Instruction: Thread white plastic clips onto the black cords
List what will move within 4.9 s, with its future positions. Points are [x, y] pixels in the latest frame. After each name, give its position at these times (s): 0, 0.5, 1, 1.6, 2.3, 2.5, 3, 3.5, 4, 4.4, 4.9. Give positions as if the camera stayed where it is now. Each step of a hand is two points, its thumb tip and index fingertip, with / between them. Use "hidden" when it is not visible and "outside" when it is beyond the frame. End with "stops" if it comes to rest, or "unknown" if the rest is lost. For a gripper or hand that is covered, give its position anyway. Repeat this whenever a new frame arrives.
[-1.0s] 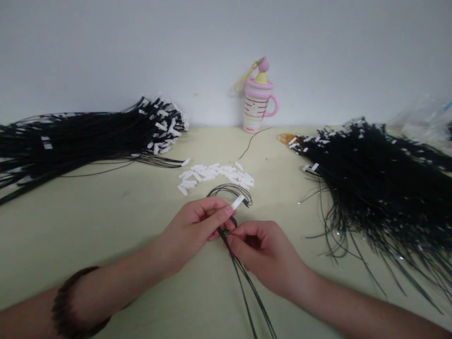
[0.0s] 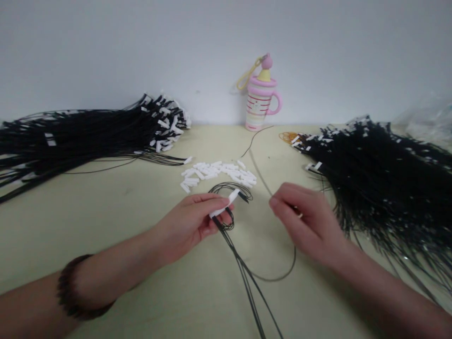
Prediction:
black cord bundle with white clips: [227, 215] [223, 213] [222, 212] [223, 211] [232, 220] [232, 221] [234, 223] [232, 231] [235, 222] [230, 216] [224, 212]
left hand: [230, 201]/[233, 208] [227, 198]/[228, 204] [226, 198]/[227, 201] [224, 198]/[228, 201] [238, 210]/[235, 226] [239, 212]/[235, 227] [241, 219]/[238, 236] [231, 227]/[229, 237] [242, 225]/[238, 238] [239, 211]/[236, 223] [231, 205]/[231, 211]
right hand: [275, 201]/[285, 217] [270, 249]/[294, 256] [267, 251]/[291, 258] [267, 234]/[287, 247] [247, 230]/[251, 244] [247, 231]/[251, 245] [243, 229]/[242, 241] [244, 237]/[247, 248] [262, 211]/[261, 215] [236, 250]/[247, 267] [375, 155]/[344, 147]

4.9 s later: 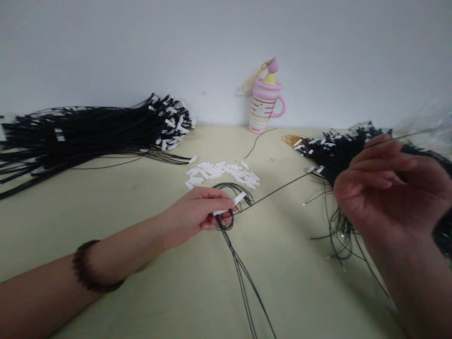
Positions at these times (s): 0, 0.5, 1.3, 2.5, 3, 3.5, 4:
black cord bundle with white clips: [230, 211] [226, 206] [225, 206] [236, 207] [247, 233] [234, 211] [234, 211]
left hand: [236, 204]/[236, 210] [229, 193]/[231, 198] [230, 193]/[230, 199] [239, 201]/[236, 216] [250, 242]/[243, 256] [242, 205]/[235, 219] [242, 207]/[237, 220]
right hand: [378, 160]/[349, 151] [269, 232]/[281, 245] [266, 248]/[277, 257] [252, 227]/[245, 236] [270, 193]/[262, 187] [234, 247]/[235, 254] [241, 243]/[244, 254]

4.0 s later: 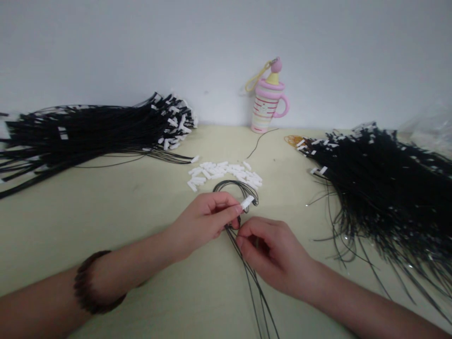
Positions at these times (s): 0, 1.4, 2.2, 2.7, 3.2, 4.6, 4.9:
black cord bundle with white clips: [237, 212] [238, 214] [233, 208] [230, 206] [232, 206] [262, 264] [245, 226]
left hand: [246, 207]/[240, 221] [244, 209]/[240, 222] [238, 200]/[237, 208] [236, 196]/[232, 206] [238, 197]/[236, 207] unknown
right hand: [244, 244]/[248, 256] [251, 259]/[250, 246] [301, 182]/[297, 177] [261, 225]/[258, 235] [260, 222]/[259, 237] [259, 215]/[253, 212] [275, 205]/[276, 193]

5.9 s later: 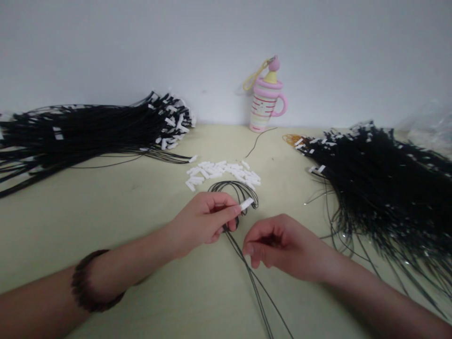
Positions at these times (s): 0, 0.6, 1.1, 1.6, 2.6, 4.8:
black cord bundle with white clips: [235, 212] [236, 212] [233, 207] [232, 206] [232, 205] [262, 251]
left hand: [244, 207]/[239, 219] [244, 209]/[239, 221] [240, 203]/[237, 211] [240, 202]/[237, 211] [238, 197]/[234, 208] [255, 277]/[245, 278]
right hand: [247, 250]/[250, 260] [246, 246]/[254, 259] [370, 148]/[357, 152] [345, 147]/[338, 153] [257, 221]/[259, 230] [261, 203]/[252, 201]

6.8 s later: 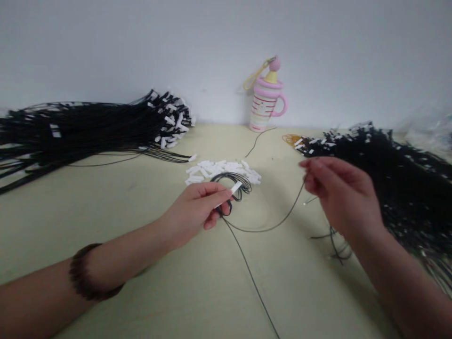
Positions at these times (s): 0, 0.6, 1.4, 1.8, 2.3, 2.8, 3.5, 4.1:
black cord bundle with white clips: [229, 196] [228, 198] [229, 198] [229, 198] [230, 197] [231, 198] [240, 204] [272, 265]
left hand: [233, 194]/[231, 203] [231, 190]/[227, 202] [234, 192]/[231, 204] [233, 191]/[231, 203] [234, 192]/[232, 203] [234, 194]/[232, 203] [243, 206]/[242, 222] unknown
right hand: [314, 163]/[305, 164] [253, 224]/[258, 239] [253, 223]/[250, 238] [253, 220]/[252, 238] [256, 220]/[260, 238] [257, 215]/[263, 235] [246, 220]/[241, 230] [262, 212]/[254, 207]

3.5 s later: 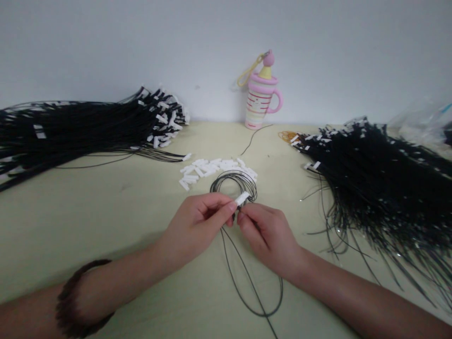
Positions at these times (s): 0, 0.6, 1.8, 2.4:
black cord bundle with white clips: [234, 203] [268, 264] [227, 193] [226, 195]
right hand: [241, 219]/[236, 229] [257, 211]/[249, 206] [373, 126]/[378, 125] [248, 221]/[247, 232]

